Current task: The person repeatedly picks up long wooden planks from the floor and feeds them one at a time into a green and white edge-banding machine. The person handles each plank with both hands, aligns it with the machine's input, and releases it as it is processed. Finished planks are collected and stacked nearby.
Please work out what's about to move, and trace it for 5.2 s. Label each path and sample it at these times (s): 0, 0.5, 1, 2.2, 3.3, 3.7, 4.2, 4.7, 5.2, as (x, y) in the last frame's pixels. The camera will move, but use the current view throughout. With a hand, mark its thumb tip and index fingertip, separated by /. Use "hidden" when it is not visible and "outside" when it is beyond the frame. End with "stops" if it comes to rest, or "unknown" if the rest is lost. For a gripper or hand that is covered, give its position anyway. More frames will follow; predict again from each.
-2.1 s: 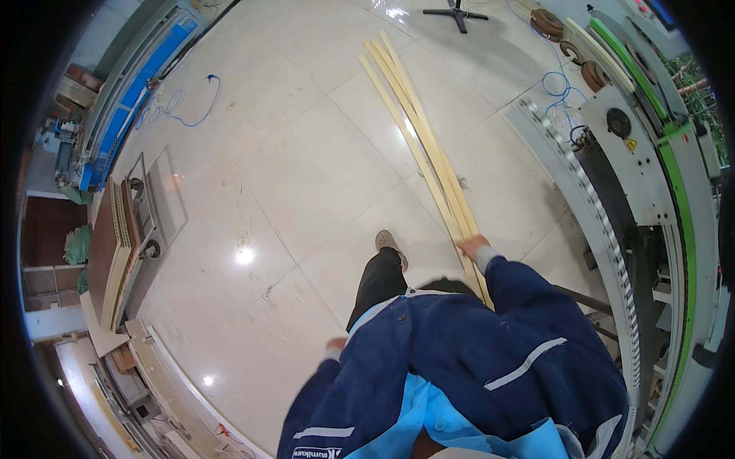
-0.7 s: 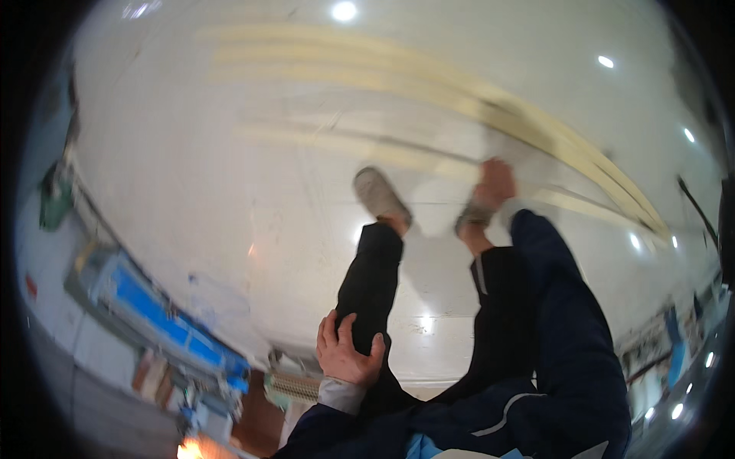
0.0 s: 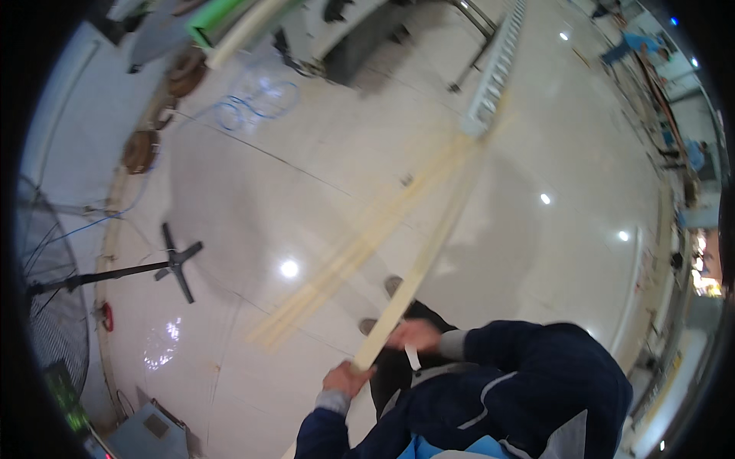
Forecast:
long pale wooden plank: (385, 325) (311, 319) (229, 274) (204, 202) (177, 149) (180, 127) (189, 115) (208, 93) (216, 81)
short whitish wooden push block: (247, 29) (247, 29) (247, 29) (270, 27) (274, 13) stops
left hand: (373, 373)/(351, 371) (287, 432)/(272, 427) (211, 375)/(214, 381) (147, 313)/(146, 318) (143, 282)/(145, 288) (145, 226)/(143, 247) (164, 173)/(164, 199) (187, 131)/(183, 160) (207, 124)/(197, 113)
right hand: (395, 343)/(398, 345) (323, 271)/(325, 269) (228, 242)/(230, 237) (276, 32)/(293, 37) (282, 9)/(296, 16) (279, 8)/(297, 16) stops

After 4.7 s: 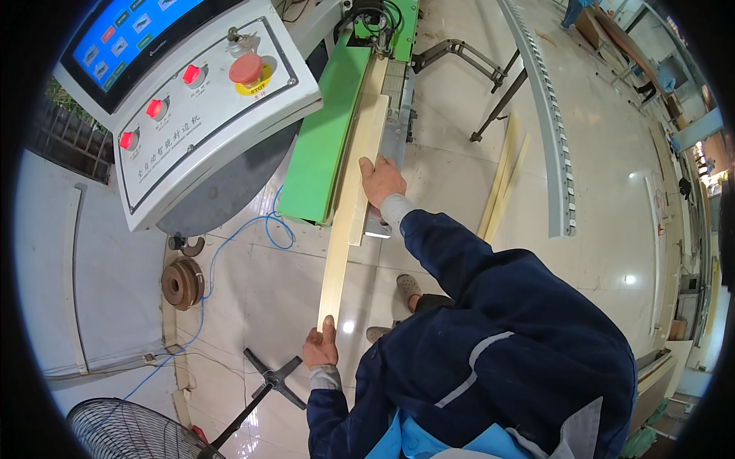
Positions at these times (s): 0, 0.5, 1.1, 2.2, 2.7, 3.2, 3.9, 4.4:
long pale wooden plank: (335, 275) (337, 260) (337, 246) (348, 211) (333, 237) (337, 244) (336, 261) (339, 247)
short whitish wooden push block: (370, 170) (371, 165) (376, 160) (385, 147) (381, 153) (380, 153) (367, 168) (367, 169)
left hand: (330, 319)/(326, 337) (348, 304)/(322, 292) (345, 291)/(319, 281) (356, 264)/(337, 255) (373, 319)/(366, 316) (364, 325)/(356, 326) (368, 339)/(363, 342) (365, 334)/(360, 338)

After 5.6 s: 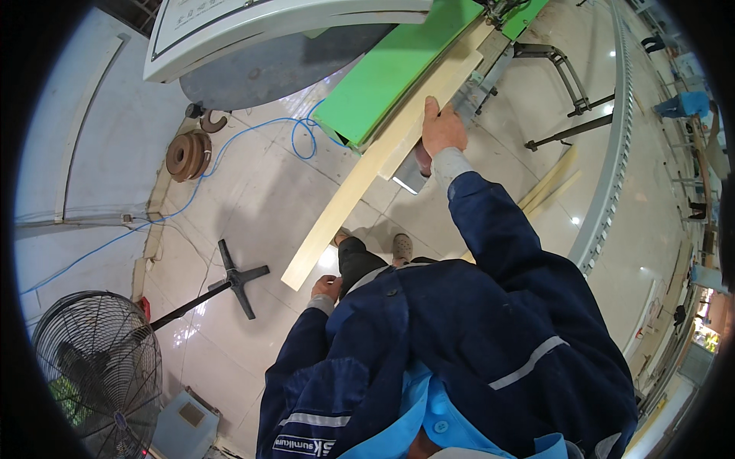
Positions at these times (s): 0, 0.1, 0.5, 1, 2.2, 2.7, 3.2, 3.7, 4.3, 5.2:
long pale wooden plank: (373, 161) (379, 154) (389, 141) (404, 122) (456, 61) hidden hidden hidden hidden hidden
long pale wooden plank: hidden hidden hidden hidden hidden hidden (431, 296) (444, 296) (419, 366) (370, 389)
short whitish wooden push block: (430, 115) (430, 116) (429, 116) (430, 116) (430, 111) (438, 318) (481, 413) (480, 357) (451, 347) (435, 345)
left hand: (341, 279)/(335, 279) (341, 279)/(336, 279) (342, 279)/(336, 279) (342, 278)/(337, 278) (309, 303)/(305, 302) (337, 357)/(333, 357) (401, 329)/(395, 322) (401, 343)/(395, 336) outside/(334, 455) (323, 439)/(314, 430)
right hand: (431, 99)/(446, 110) (431, 100)/(446, 111) (431, 99)/(447, 110) (431, 100)/(448, 109) (426, 96)/(439, 108) (443, 323)/(435, 314) (468, 416)/(470, 418) (476, 356)/(474, 357) (453, 340)/(447, 335) (436, 336)/(429, 335)

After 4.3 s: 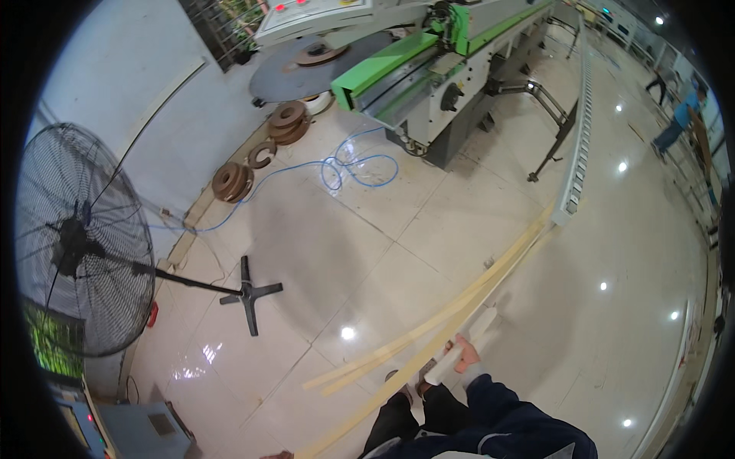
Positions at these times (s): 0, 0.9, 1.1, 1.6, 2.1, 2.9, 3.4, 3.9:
long pale wooden plank: (419, 361) (355, 374) (341, 363) (307, 308) (351, 286) (337, 263) (316, 255) (307, 207)
short whitish wooden push block: (459, 347) (437, 330) (432, 303) (439, 209) (458, 156) (439, 143) (417, 122) (409, 118)
left hand: outside (283, 436)/(276, 425) (266, 435)/(257, 429) (239, 385)/(239, 395) (228, 369)/(223, 381) (223, 331)/(221, 341) (227, 334)/(221, 346) (217, 329)/(210, 340)
right hand: (460, 335)/(454, 333) (437, 317)/(430, 318) (438, 281)/(429, 284) (454, 195)/(436, 203) (468, 141)/(463, 143) (447, 125)/(445, 135) (423, 103)/(422, 117) (415, 101)/(418, 108)

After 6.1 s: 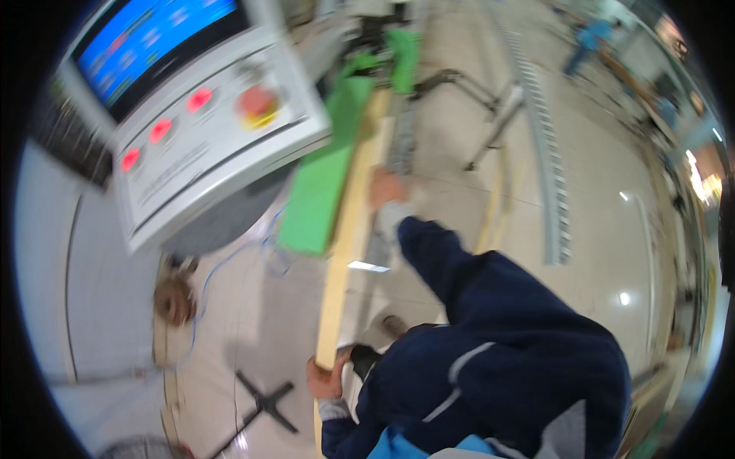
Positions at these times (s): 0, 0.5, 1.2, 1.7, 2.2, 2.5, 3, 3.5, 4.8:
long pale wooden plank: (332, 304) (331, 283) (329, 309) (332, 283) (329, 296) (329, 305) (333, 304) (338, 298) (347, 257)
left hand: (340, 361)/(323, 360) (336, 352)/(310, 342) (336, 364)/(311, 356) (332, 364)/(310, 358) (356, 393)/(356, 392) (358, 414)/(359, 418) (360, 396)/(358, 397) (364, 401)/(367, 403) (367, 401)/(366, 401)
right hand: (376, 182)/(376, 181) (371, 175)/(371, 178) (373, 169)/(374, 174) (370, 168)/(371, 173) (376, 167)/(374, 175) (375, 165)/(376, 172) (377, 160)/(378, 169) (377, 162)/(380, 163) (378, 159)/(382, 163)

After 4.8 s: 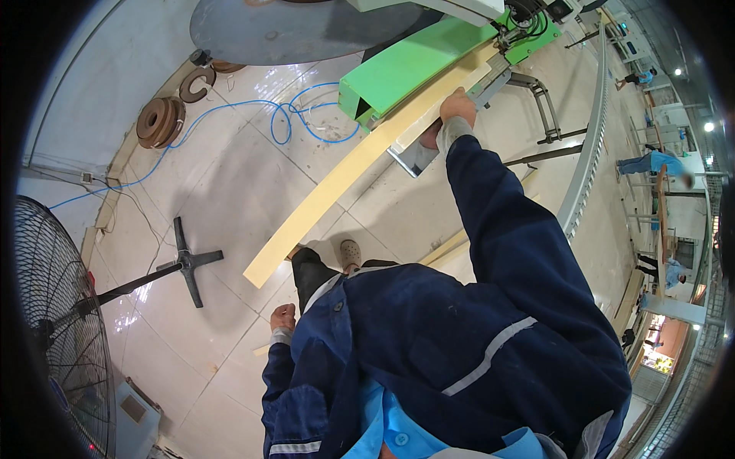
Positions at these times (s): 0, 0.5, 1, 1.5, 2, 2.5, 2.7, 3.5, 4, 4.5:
long pale wooden plank: (367, 153) (386, 134) (403, 119) (427, 98) (451, 78) (467, 66) (475, 64) hidden hidden hidden
long pale wooden plank: hidden hidden hidden hidden hidden hidden hidden hidden (387, 292) (406, 308)
short whitish wooden push block: (444, 107) (444, 107) (443, 107) (443, 107) (442, 107) (438, 107) (435, 104) (350, 355) (390, 386) (404, 368)
left hand: (293, 306)/(291, 307) (295, 307)/(294, 309) (295, 308)/(296, 310) (298, 306)/(295, 306) (295, 304)/(293, 305) (294, 315)/(292, 316) (295, 325)/(293, 328) (307, 404)/(306, 407) (337, 343)/(330, 332) (349, 350)/(342, 344)
right hand: (459, 89)/(455, 97) (460, 89)/(455, 96) (459, 91)/(456, 94) (460, 84)/(456, 99) (457, 82)/(458, 99) (452, 83)/(454, 101) (449, 80)/(451, 98) (348, 343)/(342, 336) (381, 379)/(381, 381) (403, 361)/(396, 361)

